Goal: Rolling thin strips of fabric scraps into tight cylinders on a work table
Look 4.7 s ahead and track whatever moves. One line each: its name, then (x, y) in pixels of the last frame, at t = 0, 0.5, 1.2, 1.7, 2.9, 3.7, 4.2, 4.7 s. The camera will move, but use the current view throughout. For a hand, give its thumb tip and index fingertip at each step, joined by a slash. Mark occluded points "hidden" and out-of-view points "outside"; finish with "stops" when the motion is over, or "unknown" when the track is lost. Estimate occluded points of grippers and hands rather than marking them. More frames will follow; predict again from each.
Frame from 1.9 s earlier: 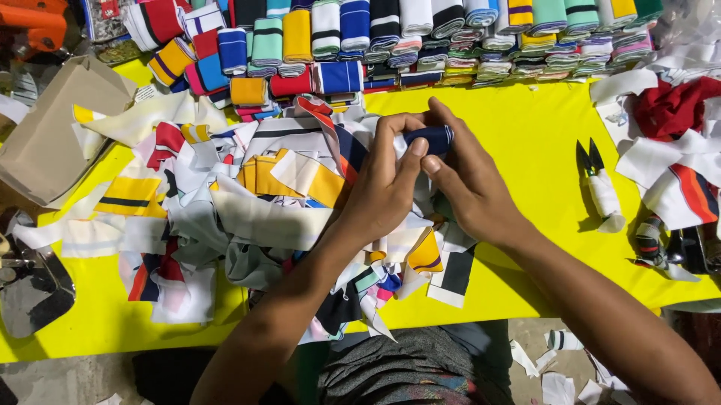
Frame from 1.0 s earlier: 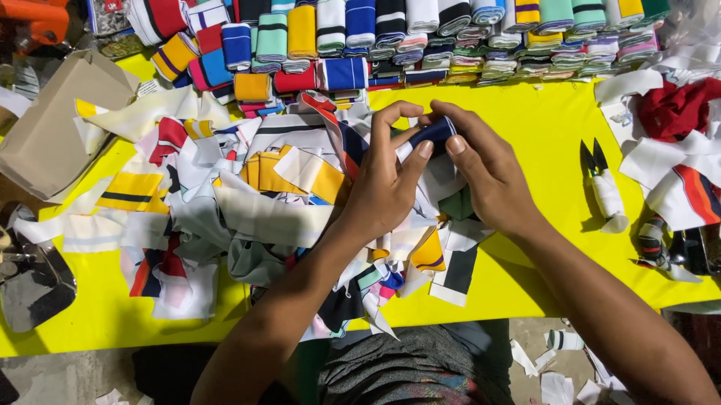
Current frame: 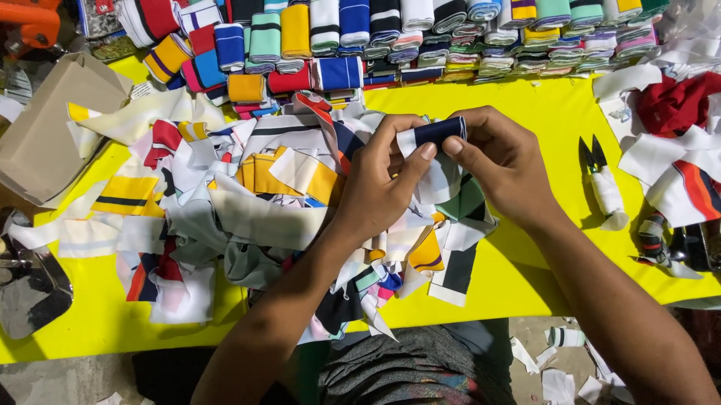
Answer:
navy and white fabric strip: (431, 135) (434, 132) (431, 134) (436, 136) (428, 132) (294, 18) (285, 19) (290, 29)
navy and orange striped fabric strip: (344, 144) (344, 144) (344, 144) (344, 144) (344, 144) (344, 144) (344, 144) (340, 175)
left hand: (428, 152)/(424, 127) (415, 146)/(424, 122) (424, 147)/(420, 122) (428, 151)/(424, 124) (412, 151)/(407, 133) (292, 75)/(275, 38) (298, 75)/(287, 44) (314, 97)/(316, 64)
right hand: (452, 144)/(443, 123) (462, 133)/(455, 111) (450, 140)/(448, 109) (450, 143)/(439, 125) (451, 134)/(450, 104) (294, 7)/(288, 8) (295, 29)/(299, 20) (358, 185)/(377, 162)

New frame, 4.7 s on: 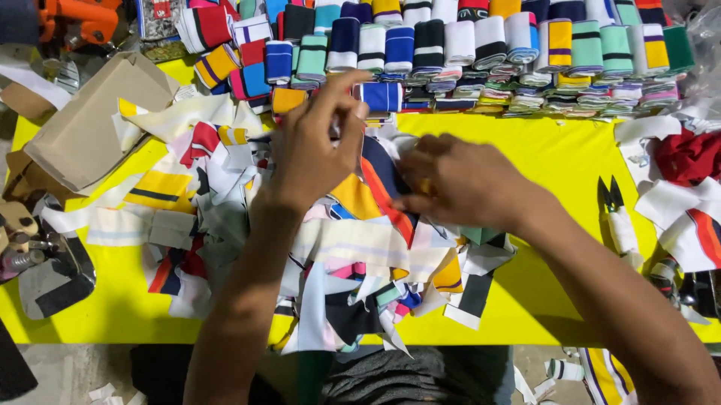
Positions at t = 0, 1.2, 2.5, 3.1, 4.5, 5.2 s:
navy and orange striped fabric strip: (385, 186) (507, 155) (511, 155) (469, 199) (485, 168) (481, 148)
left hand: (363, 110)/(369, 81) (465, 163)/(425, 197) (481, 201)/(487, 124) (467, 216)/(471, 198) (461, 156)/(464, 141) (467, 157)/(460, 141)
right hand: (390, 197)/(409, 177) (528, 144)/(517, 160) (527, 159)/(512, 152) (467, 211)/(450, 154) (495, 161)/(476, 144) (482, 159)/(479, 142)

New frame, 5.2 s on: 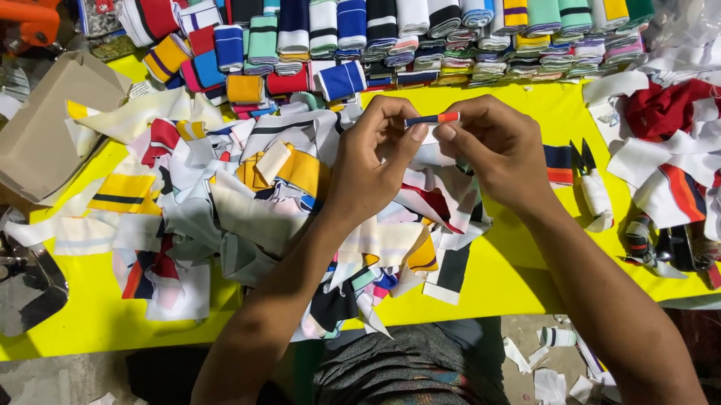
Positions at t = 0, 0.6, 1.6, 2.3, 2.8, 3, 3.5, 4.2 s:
navy and orange striped fabric strip: (431, 119) (436, 119) (435, 131) (431, 123) (435, 117) (433, 117) (438, 117) (433, 137)
left hand: (421, 131)/(416, 115) (424, 130)/(429, 127) (417, 134)/(422, 115) (419, 131)/(422, 113) (421, 133)/(417, 109) (416, 130)/(415, 109) (423, 134)/(423, 117) (404, 129)/(422, 119)
right hand: (442, 133)/(437, 115) (452, 125)/(443, 116) (453, 130)/(448, 113) (444, 129)/(439, 96) (445, 131)/(443, 116) (443, 132)/(443, 118) (447, 131)/(448, 113) (469, 124)/(448, 115)

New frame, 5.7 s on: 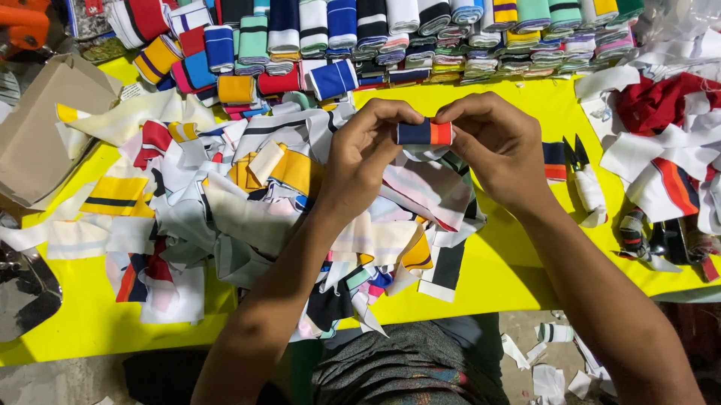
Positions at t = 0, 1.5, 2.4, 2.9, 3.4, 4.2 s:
navy and orange striped fabric strip: (425, 133) (446, 117) (439, 117) (435, 135) (436, 119) (433, 142)
left hand: (401, 131)/(412, 118) (442, 168)/(447, 125) (425, 133)/(426, 117) (404, 126)/(420, 115) (421, 138)/(418, 105) (412, 134)/(431, 122)
right hand: (444, 132)/(442, 114) (461, 115)/(461, 99) (447, 131)/(447, 114) (466, 128)/(450, 116) (444, 132)/(438, 115) (462, 132)/(450, 121)

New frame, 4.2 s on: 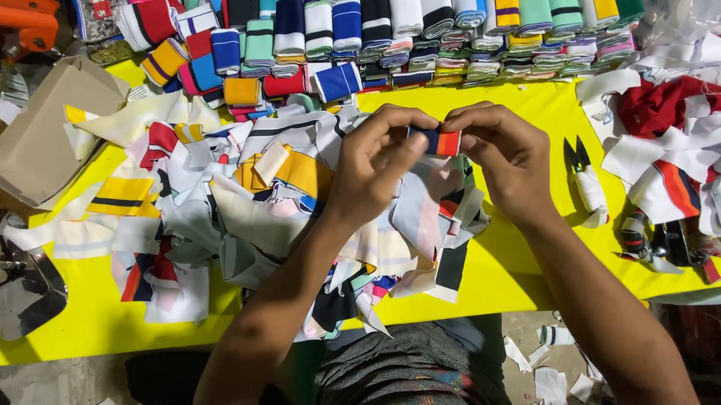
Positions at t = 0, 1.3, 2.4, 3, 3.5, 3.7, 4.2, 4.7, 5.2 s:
navy and orange striped fabric strip: (435, 142) (437, 134) (440, 125) (437, 127) (436, 141) (434, 131) (435, 128) (439, 137) (433, 128)
left hand: (414, 134)/(432, 121) (413, 136)/(427, 122) (426, 135)/(426, 123) (422, 143)/(425, 118) (426, 142)/(431, 123) (427, 140)/(428, 113) (426, 136)/(426, 122) (422, 143)/(434, 123) (429, 144)/(433, 117)
right hand: (463, 133)/(451, 121) (455, 139)/(450, 122) (452, 130)/(446, 121) (449, 137)/(446, 119) (465, 135)/(449, 118) (451, 135)/(442, 116) (445, 138)/(441, 120) (456, 135)/(453, 121) (451, 139)/(444, 113)

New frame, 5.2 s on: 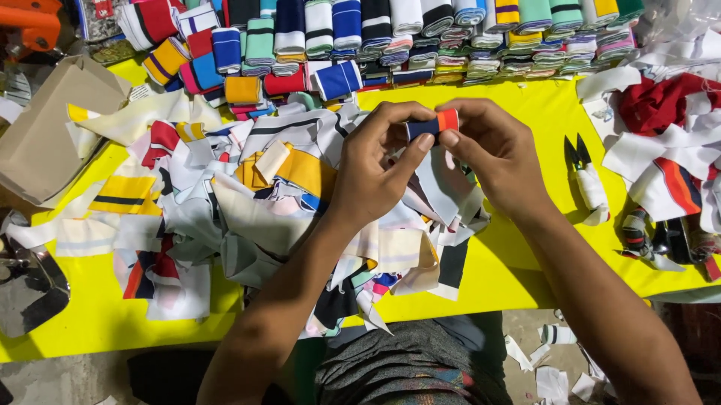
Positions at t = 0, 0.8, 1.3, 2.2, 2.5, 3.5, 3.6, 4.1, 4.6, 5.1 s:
left hand: (428, 140)/(432, 113) (428, 139)/(426, 119) (406, 123)/(422, 105) (427, 135)/(426, 115) (424, 137)/(423, 115) (425, 135)/(422, 114) (424, 134)/(423, 116) (418, 129)/(425, 113) (410, 132)/(427, 108) (426, 137)/(427, 101)

